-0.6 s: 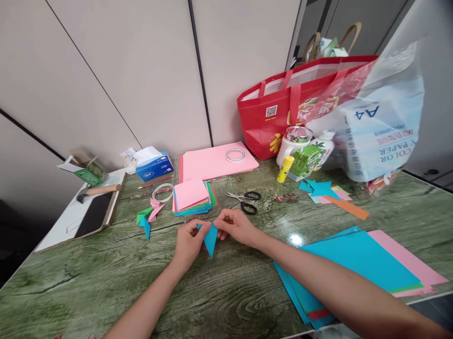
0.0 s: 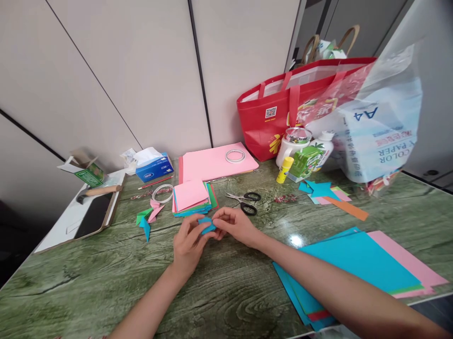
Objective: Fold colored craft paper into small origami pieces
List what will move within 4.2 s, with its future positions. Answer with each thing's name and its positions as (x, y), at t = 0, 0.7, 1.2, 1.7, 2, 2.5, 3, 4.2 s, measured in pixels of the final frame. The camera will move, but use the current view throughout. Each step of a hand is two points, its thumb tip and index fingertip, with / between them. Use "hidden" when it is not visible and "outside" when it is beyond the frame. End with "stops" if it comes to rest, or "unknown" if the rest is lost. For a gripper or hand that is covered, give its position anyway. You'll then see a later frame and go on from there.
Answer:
left hand: (211, 232)/(211, 225) (208, 223)/(201, 220) (212, 225)/(209, 230) (212, 227)/(208, 229) (212, 225)/(205, 217) (217, 230)/(212, 241) (217, 231)/(213, 244) (214, 226)/(214, 230)
right hand: (214, 222)/(215, 223) (214, 225)/(216, 219) (214, 226)/(214, 221) (214, 225)/(215, 221) (214, 225)/(217, 219) (213, 227)/(214, 224) (212, 228)/(215, 232) (213, 227)/(212, 227)

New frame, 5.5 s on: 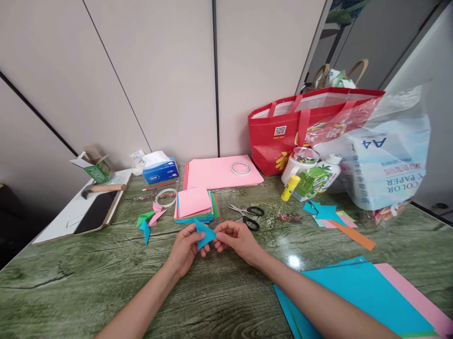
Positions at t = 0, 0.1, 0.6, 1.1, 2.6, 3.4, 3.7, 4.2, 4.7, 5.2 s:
blue folded origami piece: (205, 234) (205, 234) (207, 239) (208, 244) (217, 242) (215, 241) (212, 234) (214, 230) (214, 235) (217, 240)
left hand: (208, 233)/(207, 232) (208, 233)/(207, 230) (206, 235)/(205, 233) (210, 240)/(208, 238) (219, 243)/(216, 251) (219, 244)/(216, 250) (216, 239)/(214, 245) (216, 238)/(216, 246) (213, 234)/(215, 247) (219, 242)/(213, 247)
right hand: (216, 236)/(215, 233) (217, 235)/(214, 231) (217, 232)/(215, 237) (214, 238)/(220, 251) (215, 234)/(219, 241) (215, 236)/(218, 242) (214, 239)/(215, 236) (214, 236)/(216, 237) stops

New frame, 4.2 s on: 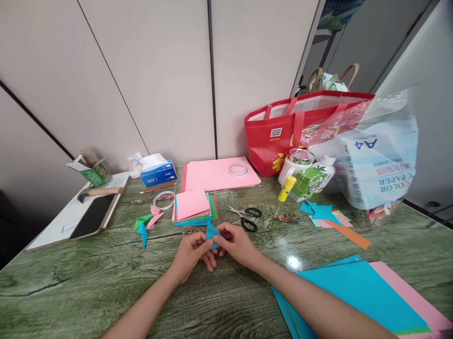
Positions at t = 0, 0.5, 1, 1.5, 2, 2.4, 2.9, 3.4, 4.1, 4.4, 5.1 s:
blue folded origami piece: (212, 233) (212, 237) (215, 242) (215, 234) (213, 231) (214, 232) (216, 234) (217, 235) (214, 244) (215, 236) (218, 234)
right hand: (212, 239)/(214, 239) (213, 238)/(215, 239) (212, 241)/(215, 242) (214, 236)/(219, 234) (215, 240)/(214, 236) (215, 244)/(214, 236) (214, 245)/(214, 237) (212, 246)/(215, 234) (208, 256)/(214, 242) (211, 246)/(217, 234) (212, 244)/(218, 233)

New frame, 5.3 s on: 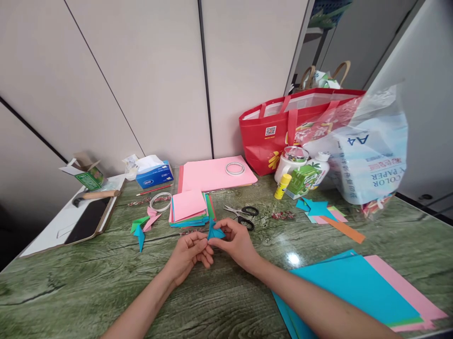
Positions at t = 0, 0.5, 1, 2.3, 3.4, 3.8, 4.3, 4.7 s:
left hand: (210, 240)/(210, 242) (212, 239)/(211, 249) (209, 238)/(210, 237) (213, 243)/(213, 238) (214, 243)/(212, 236) (209, 240)/(207, 235) (210, 241)/(209, 238) (207, 238)/(206, 233)
right hand: (210, 242)/(215, 231) (211, 239)/(216, 229) (209, 245)/(210, 234) (212, 235)/(212, 239) (211, 244)/(214, 233) (210, 244)/(207, 230) (208, 242)/(207, 238) (211, 239)/(211, 234)

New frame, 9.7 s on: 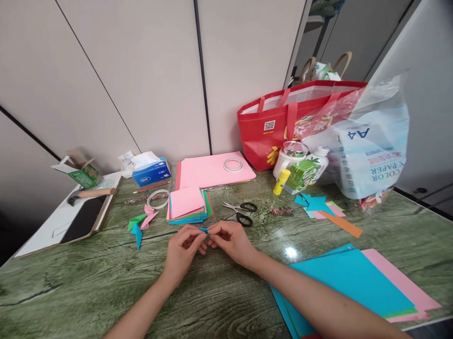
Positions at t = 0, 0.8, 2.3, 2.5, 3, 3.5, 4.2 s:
blue folded origami piece: (205, 231) (207, 233) (207, 233) (205, 232) (204, 236) (206, 230) (158, 212)
left hand: (206, 237)/(206, 236) (202, 236)/(203, 233) (202, 231)/(200, 236) (201, 231)/(200, 235) (206, 234)/(205, 241) (203, 230)/(203, 236) (160, 215)/(153, 213)
right hand: (210, 237)/(209, 237) (208, 238)/(207, 234) (206, 236)/(209, 237) (209, 230)/(211, 237) (207, 234)/(210, 241) (211, 225)/(208, 223) (210, 229)/(207, 227)

